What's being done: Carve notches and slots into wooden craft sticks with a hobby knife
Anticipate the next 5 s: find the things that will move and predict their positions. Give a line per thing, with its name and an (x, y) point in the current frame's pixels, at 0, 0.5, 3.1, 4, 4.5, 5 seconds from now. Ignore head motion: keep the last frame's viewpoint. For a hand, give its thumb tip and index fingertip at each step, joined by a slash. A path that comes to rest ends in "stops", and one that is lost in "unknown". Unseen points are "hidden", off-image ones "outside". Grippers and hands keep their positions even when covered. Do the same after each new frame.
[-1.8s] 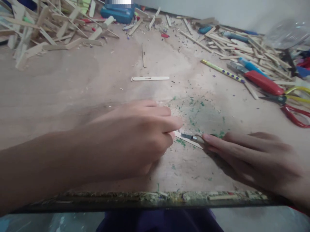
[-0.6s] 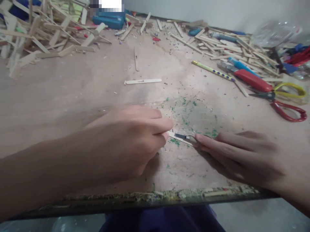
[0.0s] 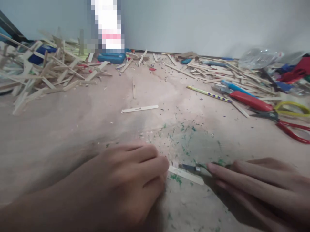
hobby knife with olive handle: (204, 170) hidden (216, 143) (209, 162) (205, 164) (200, 166)
wooden craft stick: (178, 172) (176, 170) (171, 160) (171, 170) (170, 171) (167, 172)
left hand: (161, 177)/(153, 193) (164, 171)/(156, 187) (157, 151)/(154, 162) (157, 162)/(154, 178) (158, 163)/(153, 178) (154, 161)/(146, 183)

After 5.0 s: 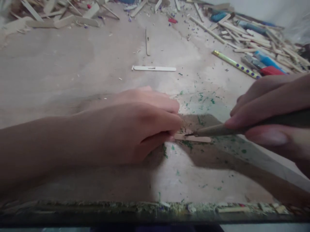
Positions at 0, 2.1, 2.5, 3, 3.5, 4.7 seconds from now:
hobby knife with olive handle: (237, 129) (257, 115) (256, 114) (253, 123) hidden hidden
left hand: (171, 125)/(158, 146) (168, 130)/(161, 143) (167, 129)/(162, 143) (168, 130)/(161, 143) (169, 130)/(163, 141) (164, 128)/(163, 142)
right hand: (234, 129)/(222, 133) (232, 120)/(227, 117) (286, 129)/(267, 107) (219, 134)/(215, 133) unknown

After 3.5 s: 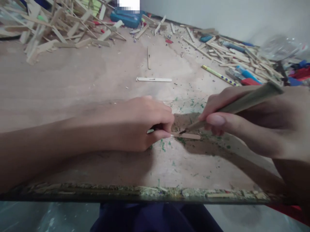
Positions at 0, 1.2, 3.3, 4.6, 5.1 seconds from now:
hobby knife with olive handle: (232, 108) (229, 112) (233, 112) hidden (225, 115)
right hand: (197, 118)/(209, 109) (189, 129)/(192, 141) (211, 113)/(204, 123) unknown

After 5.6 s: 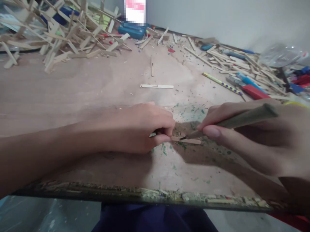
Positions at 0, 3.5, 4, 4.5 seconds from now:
hobby knife with olive handle: (230, 122) hidden hidden (222, 124)

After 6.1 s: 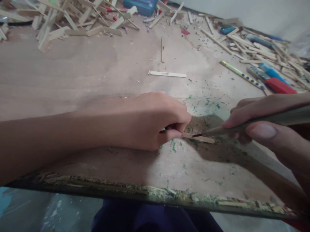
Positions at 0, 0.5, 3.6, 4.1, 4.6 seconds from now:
hobby knife with olive handle: (245, 126) (264, 138) hidden hidden hidden
left hand: (175, 128)/(171, 140) (171, 129)/(172, 140) (191, 154)/(196, 122) stops
right hand: (231, 123)/(220, 132) (219, 140)/(222, 155) unknown

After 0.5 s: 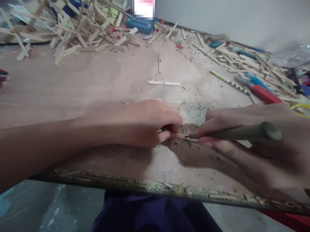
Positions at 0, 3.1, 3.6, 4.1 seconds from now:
left hand: (168, 130)/(168, 140) (185, 152)/(190, 124) stops

